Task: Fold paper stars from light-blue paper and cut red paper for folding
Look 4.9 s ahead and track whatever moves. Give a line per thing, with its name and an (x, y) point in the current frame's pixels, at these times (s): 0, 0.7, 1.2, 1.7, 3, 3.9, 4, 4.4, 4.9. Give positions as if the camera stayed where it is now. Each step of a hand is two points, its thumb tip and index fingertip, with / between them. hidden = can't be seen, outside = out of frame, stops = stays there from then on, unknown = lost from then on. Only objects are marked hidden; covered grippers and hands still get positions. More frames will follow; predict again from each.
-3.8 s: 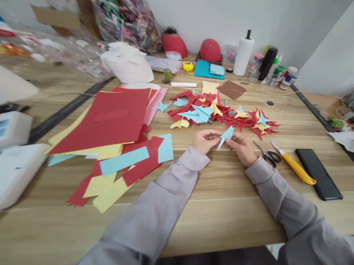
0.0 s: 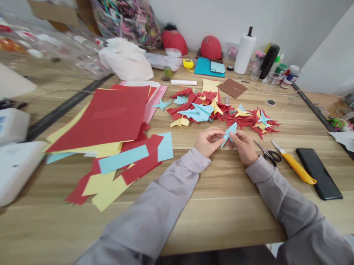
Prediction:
right hand: (229, 133)/(229, 139) (225, 138)/(226, 141) (224, 138)/(227, 143) (223, 139)/(226, 143) (222, 142)/(225, 146) (228, 135)/(228, 142) stops

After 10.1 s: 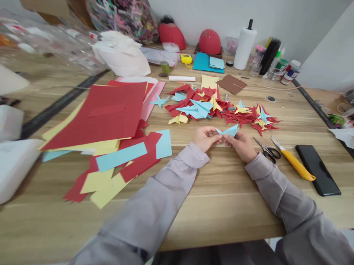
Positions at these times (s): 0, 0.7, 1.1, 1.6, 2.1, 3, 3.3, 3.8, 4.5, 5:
left hand: (227, 137)/(222, 134) (226, 136)/(223, 129) (222, 132)/(222, 126) (219, 130)/(222, 125) (226, 135)/(223, 128) (227, 137)/(224, 128) (226, 138)/(224, 130) (224, 133)/(220, 125) (222, 131)/(221, 127) (226, 135)/(222, 128)

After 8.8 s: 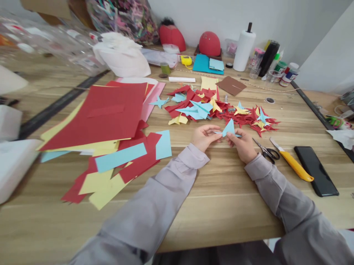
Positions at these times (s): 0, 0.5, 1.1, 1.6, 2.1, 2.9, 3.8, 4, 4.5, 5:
light-blue folded paper star: (229, 130) (228, 130) (227, 130) (226, 133) (225, 132) (224, 132) (224, 131) (223, 131) (221, 130) (221, 133)
left hand: (225, 135)/(220, 128) (223, 133)/(218, 128) (225, 136)/(223, 131) (223, 135)/(221, 133) (224, 135)/(218, 125) (224, 134)/(220, 126) (218, 125)/(218, 123) (225, 133)/(219, 124) (222, 131)/(216, 122) (221, 129)/(216, 121)
right hand: (226, 133)/(229, 138) (225, 134)/(228, 139) (225, 135)/(227, 139) (226, 133)/(226, 138) (227, 131)/(227, 139) (226, 133)/(226, 138) (226, 132)/(228, 137) (227, 132)/(227, 136) (230, 129)/(226, 136) (221, 140)/(223, 144)

